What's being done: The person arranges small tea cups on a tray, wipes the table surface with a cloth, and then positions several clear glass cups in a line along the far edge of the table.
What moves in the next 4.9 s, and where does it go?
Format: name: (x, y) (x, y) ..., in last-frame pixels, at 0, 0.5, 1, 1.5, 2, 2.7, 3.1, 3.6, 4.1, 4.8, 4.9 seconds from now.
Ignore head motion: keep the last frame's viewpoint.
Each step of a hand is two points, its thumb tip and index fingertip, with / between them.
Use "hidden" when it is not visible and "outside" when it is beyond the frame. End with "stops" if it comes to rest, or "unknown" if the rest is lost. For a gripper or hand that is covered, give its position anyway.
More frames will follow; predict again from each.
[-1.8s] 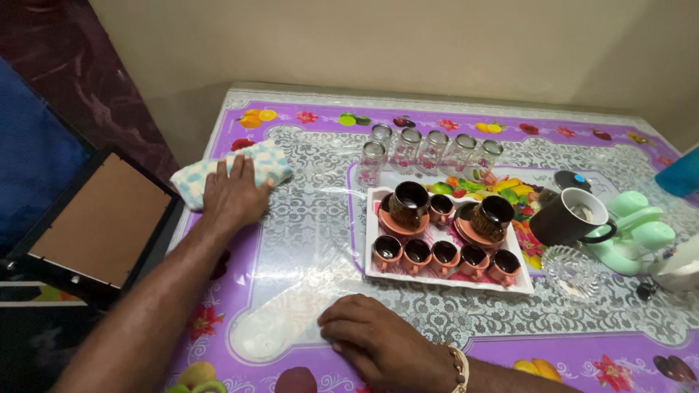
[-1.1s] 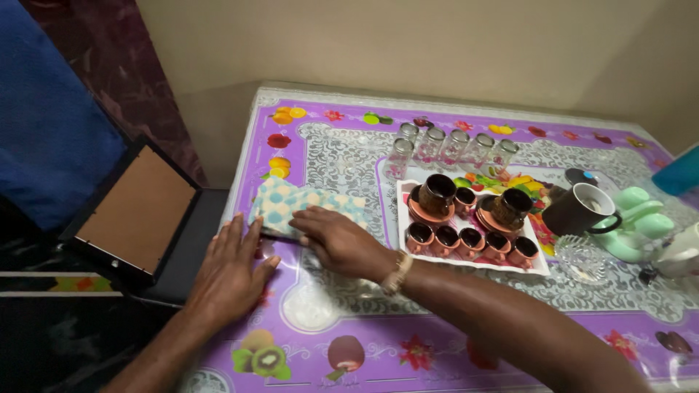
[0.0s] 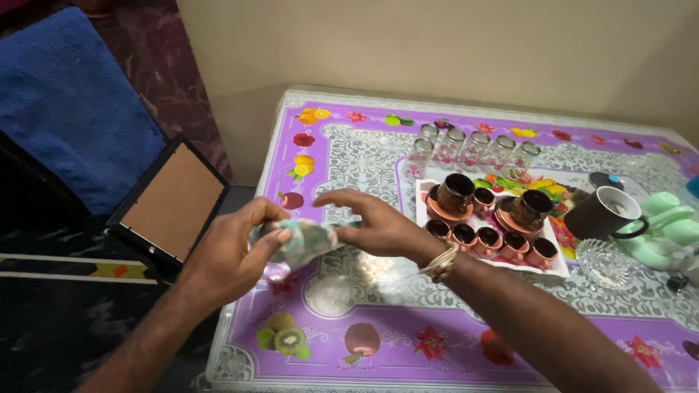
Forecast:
blue and cream checkered cloth: (299, 240) (318, 261) (341, 281) (338, 264) (341, 268) (345, 266) (318, 278) (313, 280) (313, 306) (318, 234) (312, 260)
left hand: (285, 234)/(284, 223) (329, 211)/(311, 191) (278, 335)/(294, 320) (299, 252)/(297, 223) (285, 307)/(305, 272) (280, 283)/(291, 265) (284, 321)/(298, 293) (291, 313)/(296, 268) (300, 275)/(304, 238) (306, 258)/(290, 218) (297, 254)/(283, 217)
right hand: (329, 236)/(314, 209) (391, 196)/(367, 180) (413, 330)/(391, 315) (397, 266)/(384, 229) (402, 299)/(393, 283) (419, 299)/(396, 284) (346, 275)/(323, 265) (336, 294)/(316, 266) (339, 339)/(317, 314) (313, 265)/(301, 241) (318, 296)/(298, 280)

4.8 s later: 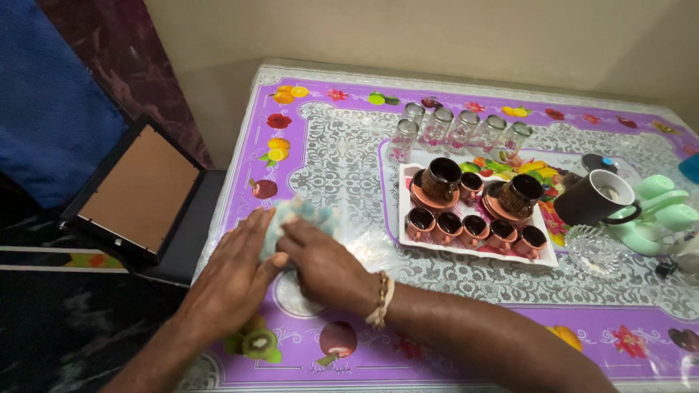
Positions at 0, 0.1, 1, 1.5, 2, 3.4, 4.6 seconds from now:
blue and cream checkered cloth: (297, 227) (292, 256) (300, 191) (310, 124) (321, 80) (286, 77) (557, 105)
left hand: (283, 256)/(265, 211) (273, 253)/(257, 211) (264, 170)/(248, 149) (282, 194)/(267, 168) (299, 116)/(281, 101) (307, 110)/(284, 93) (315, 112)/(301, 86)
right hand: (293, 261)/(279, 236) (299, 294)/(277, 279) (291, 222)/(283, 210) (294, 149)/(290, 128) (329, 106)/(313, 89) (283, 99)/(272, 85) (552, 111)/(554, 101)

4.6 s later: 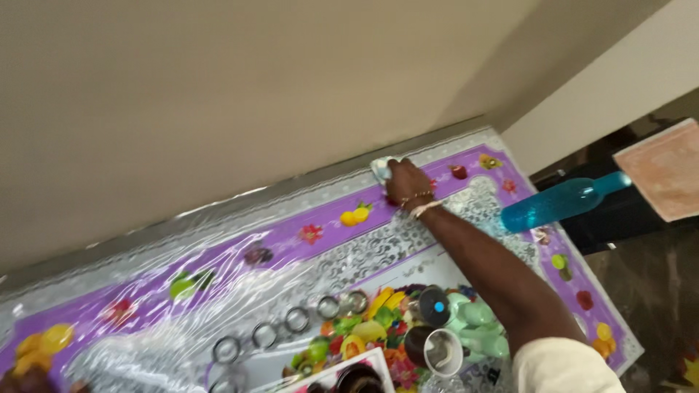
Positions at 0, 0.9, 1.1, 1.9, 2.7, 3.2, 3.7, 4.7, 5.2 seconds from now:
blue and cream checkered cloth: (384, 171) (382, 146) (344, 166) (448, 140) (383, 190) (223, 207) outside outside outside
left hand: (92, 360)/(46, 346) (267, 244)/(258, 203) (262, 246)/(254, 206) (274, 242)/(265, 203) (112, 295)/(69, 276) (74, 339)/(22, 325) (50, 373)/outside outside outside
right hand: (381, 183)/(381, 164) (392, 162)/(390, 144) (371, 174)/(358, 163) (442, 148)/(448, 139) (379, 207)/(383, 193) (191, 233)/(192, 223) outside outside outside

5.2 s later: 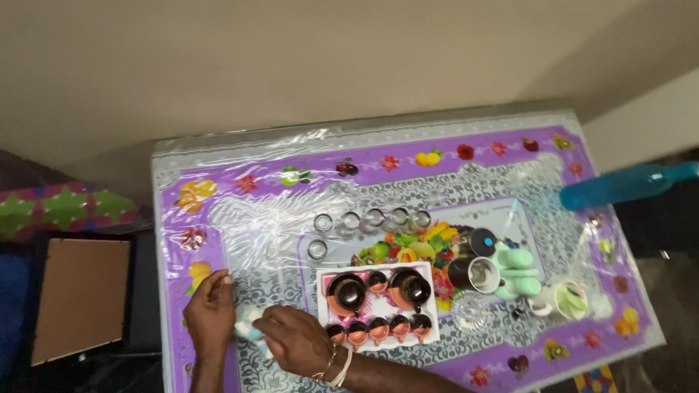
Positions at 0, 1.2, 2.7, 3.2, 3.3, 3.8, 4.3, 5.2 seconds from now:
blue and cream checkered cloth: (252, 327) (239, 311) stops
clear glass with pink print: (324, 225) (324, 225) (268, 122) stops
left hand: (228, 281)/(223, 271) (266, 208)/(245, 183) unknown
right hand: (268, 342)/(255, 325) (332, 231)/(323, 201) (264, 129)/(264, 106) (267, 130)/(270, 102) (270, 132)/(269, 105) (273, 137)/(278, 107) (316, 260)/(299, 231) (345, 226)/(335, 195)

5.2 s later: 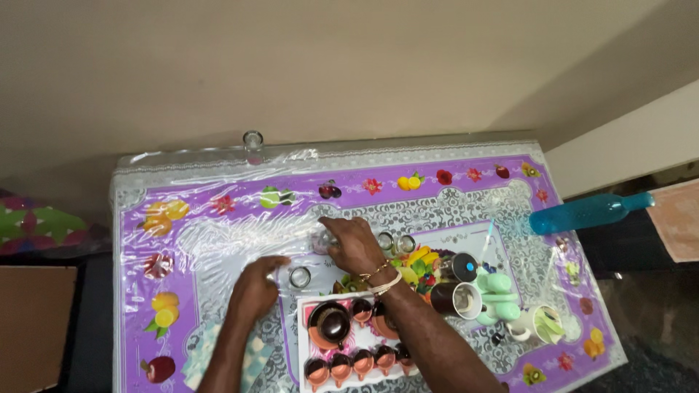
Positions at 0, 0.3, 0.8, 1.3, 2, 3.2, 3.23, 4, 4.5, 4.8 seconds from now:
clear glass with pink print: (324, 239) (305, 183) (282, 144) (276, 146) (279, 139) (285, 147) (286, 146) (272, 141) stops
clear glass with pink print: (300, 278) (298, 280) (282, 270) (271, 230) (276, 202) stops
left hand: (268, 290)/(286, 260) (295, 298)/(286, 260) (296, 274)/(275, 249) (290, 234)/(265, 214) (290, 207)/(263, 190) stops
right hand: (330, 249)/(321, 217) (302, 187)/(312, 167) (279, 148)/(280, 125) (283, 156)/(280, 126) (269, 144)/(285, 124) (294, 149)/(282, 130) (292, 150)/(284, 129) (276, 143)/(273, 127) (278, 142)/(273, 129) (281, 148)/(272, 131)

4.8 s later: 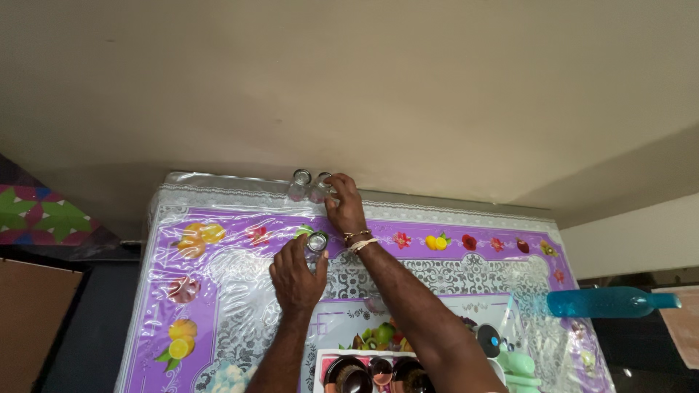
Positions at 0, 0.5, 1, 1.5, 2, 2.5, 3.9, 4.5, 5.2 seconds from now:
clear glass with pink print: (316, 245) (314, 244) (313, 247) (317, 248) (329, 242) (325, 246) (347, 192) (350, 198) (350, 198)
clear glass with pink print: (381, 305) (381, 305) (381, 305) (381, 305) (381, 305) (381, 305) (381, 305) (381, 305) (382, 242)
left hand: (325, 255)/(301, 235) (323, 254)/(298, 232) (323, 256)/(299, 234) (323, 258)/(295, 233) (323, 263)/(301, 238) (330, 266)/(301, 240) stops
right hand: (329, 198)/(325, 180) (284, 182)/(306, 171) (290, 192)/(300, 174) (318, 259)/(315, 231) (333, 253)/(326, 227) (329, 242)/(334, 229) (346, 198)/(350, 174) (386, 320)/(374, 285) (399, 240)/(396, 232)

